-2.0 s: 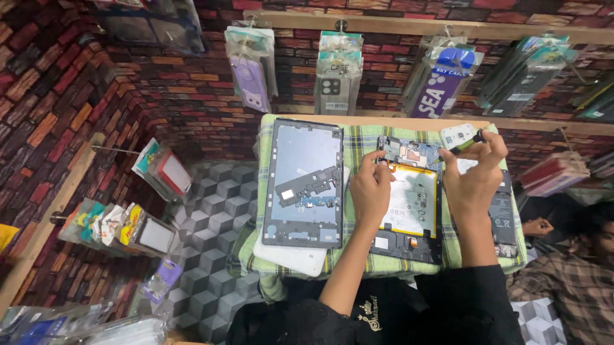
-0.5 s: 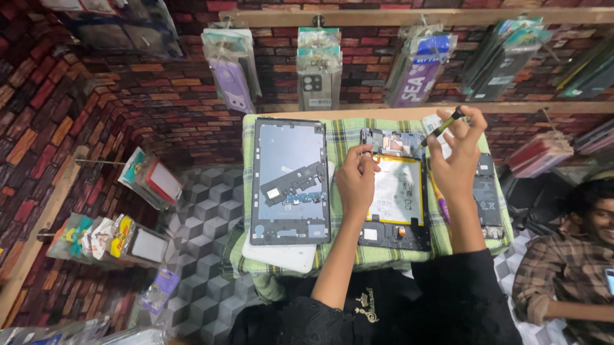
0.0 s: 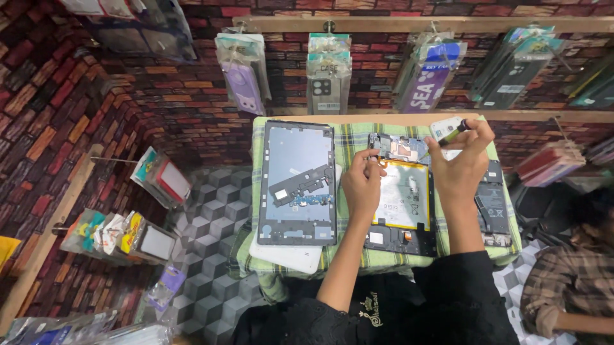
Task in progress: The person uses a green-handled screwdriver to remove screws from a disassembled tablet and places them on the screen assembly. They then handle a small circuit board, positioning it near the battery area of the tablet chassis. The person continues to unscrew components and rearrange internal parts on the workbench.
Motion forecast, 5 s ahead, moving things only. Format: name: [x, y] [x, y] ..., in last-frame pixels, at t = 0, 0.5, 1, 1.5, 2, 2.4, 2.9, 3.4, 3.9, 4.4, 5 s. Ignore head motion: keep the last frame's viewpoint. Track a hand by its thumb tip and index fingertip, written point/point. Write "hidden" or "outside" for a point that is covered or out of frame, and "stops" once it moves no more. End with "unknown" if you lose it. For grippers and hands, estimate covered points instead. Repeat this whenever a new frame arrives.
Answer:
green and black screwdriver: [451, 136] [453, 136] [467, 141] [450, 137] [445, 134] [442, 138] [489, 175] [449, 169] [443, 173] [463, 179] [447, 184]
black plastic speaker cover: [300, 185] [300, 185] [300, 185] [300, 185] [303, 180] [292, 149] [287, 155] stops
left hand: [374, 161]/[377, 153] [378, 160]/[380, 151] [356, 230]/[355, 220] [309, 223]/[309, 213] [309, 219]/[305, 213] [296, 184]/[296, 175] [354, 219]/[351, 217] [325, 193]/[323, 186] [307, 197]/[306, 188] [403, 188]/[396, 181] [390, 182]/[382, 176]
right hand: [429, 137]/[471, 117] [444, 141]/[474, 120] [443, 145]/[486, 131] [439, 147]/[468, 129] [436, 146]/[461, 124] [431, 149]/[457, 130] [461, 182]/[532, 184] [430, 169]/[487, 161] [426, 175]/[477, 166] [448, 171]/[513, 176] [431, 176]/[493, 173]

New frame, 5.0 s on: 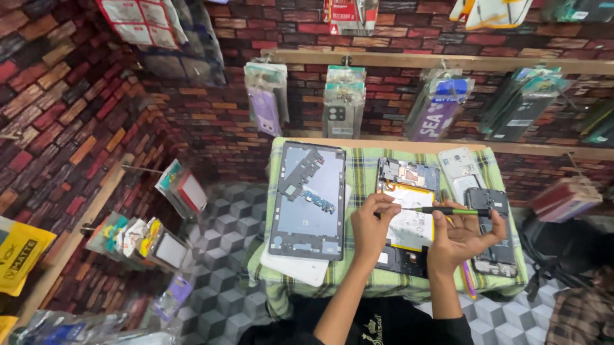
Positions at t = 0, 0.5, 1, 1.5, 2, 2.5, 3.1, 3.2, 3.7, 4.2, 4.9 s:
green and black screwdriver: [453, 211] [453, 211] [463, 155] [433, 153] [433, 150] [429, 145] [432, 143] [430, 141] [433, 145] [432, 147] [437, 144]
left hand: [398, 207]/[391, 200] [401, 208]/[395, 199] [391, 198]/[387, 193] [392, 198]/[388, 194] [394, 198]/[390, 193] [393, 197]/[389, 193] [391, 197]/[388, 193] stops
right hand: [437, 203]/[497, 203] [439, 205]/[498, 203] [449, 151]/[501, 135] [424, 150]/[455, 128] [423, 148]/[451, 124] [412, 144]/[444, 118] [413, 142]/[447, 114] [422, 140]/[447, 109] [413, 140]/[450, 117] [414, 143]/[451, 121] [420, 138]/[459, 113]

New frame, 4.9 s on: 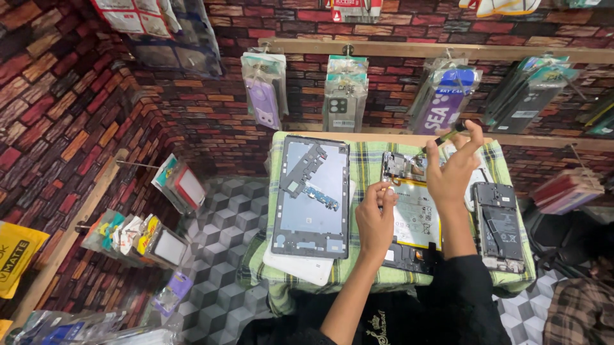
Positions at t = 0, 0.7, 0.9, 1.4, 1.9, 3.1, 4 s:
green and black screwdriver: [445, 137] [438, 140] [433, 142] [465, 176] [447, 200] [462, 200] [465, 214]
left hand: [390, 191]/[390, 186] [391, 190]/[391, 186] [391, 191]/[390, 186] [396, 192]/[396, 186] [344, 243]/[341, 236] [410, 212]/[408, 207] [406, 202]/[404, 195]
right hand: [427, 131]/[470, 105] [421, 141]/[462, 111] [412, 137]/[452, 114] [440, 168]/[489, 170] [430, 194]/[478, 196] [449, 184]/[514, 194] [450, 204]/[510, 215]

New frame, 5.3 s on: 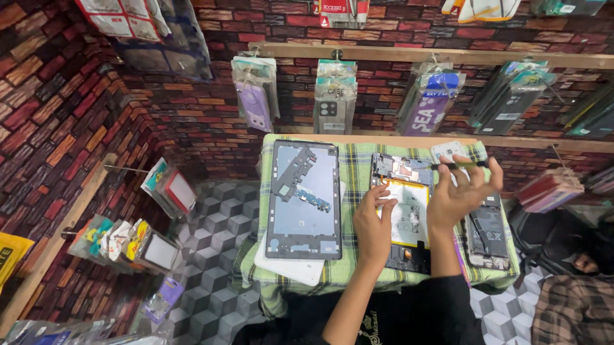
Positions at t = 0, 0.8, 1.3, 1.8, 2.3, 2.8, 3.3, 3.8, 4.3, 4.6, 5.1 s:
green and black screwdriver: [459, 166] [440, 150] [439, 140] [433, 139] [434, 140] [434, 139] [437, 143] [430, 142] stops
right hand: [444, 159]/[496, 153] [431, 147]/[462, 129] [424, 143]/[454, 116] [414, 141]/[446, 113] [423, 142]/[450, 113] [417, 143]/[447, 117] [419, 144]/[454, 119] [420, 142]/[448, 114] [417, 140]/[448, 115] [416, 138]/[453, 115] [418, 143]/[452, 116]

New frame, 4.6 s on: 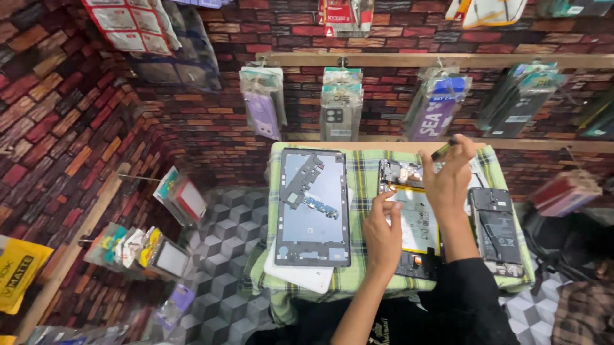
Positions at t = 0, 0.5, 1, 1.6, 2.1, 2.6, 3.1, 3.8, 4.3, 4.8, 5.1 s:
green and black screwdriver: [441, 150] [441, 147] [451, 189] [446, 187] [447, 188] [451, 188] [451, 189] [458, 187] [457, 188] [460, 187] [462, 200]
small blue circuit board: [321, 207] [321, 207] [321, 207] [321, 207] [321, 207] [330, 196] [332, 189] [418, 261] [420, 269] stops
left hand: [399, 200]/[394, 191] [400, 202]/[393, 192] [405, 204]/[403, 196] [305, 196]/[288, 169] [315, 206]/[313, 184] [308, 198]/[312, 191] [312, 192]/[312, 193] [408, 268]/[403, 262] [409, 279]/[411, 265] [403, 279]/[404, 264] [406, 276]/[408, 268]
right hand: [424, 143]/[461, 121] [427, 149]/[460, 122] [432, 182]/[494, 176] [425, 183]/[482, 174] [424, 181]/[484, 172] [430, 183]/[491, 174] [430, 184]/[492, 173] [437, 181]/[502, 173] [434, 179]/[499, 169] [438, 177]/[504, 168] [447, 194]/[502, 180]

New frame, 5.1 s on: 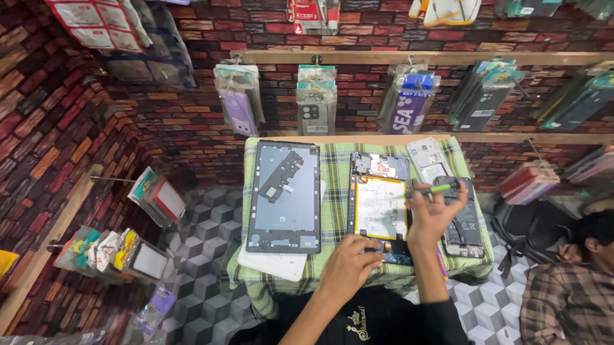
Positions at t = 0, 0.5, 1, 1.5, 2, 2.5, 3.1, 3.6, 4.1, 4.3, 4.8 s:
green and black screwdriver: [430, 190] [440, 238] [401, 255] [392, 262] [390, 275] [409, 265] [400, 271] [405, 281] [398, 285] [394, 291] [418, 289]
right hand: [416, 185]/[465, 169] [432, 254]/[429, 243] [395, 263]/[405, 254] [398, 268]/[396, 255] [398, 274]/[386, 260] [413, 268]/[401, 246] [403, 263]/[399, 251] [406, 271]/[398, 254] [405, 279]/[396, 257] [403, 281]/[396, 260] [415, 282]/[408, 257]

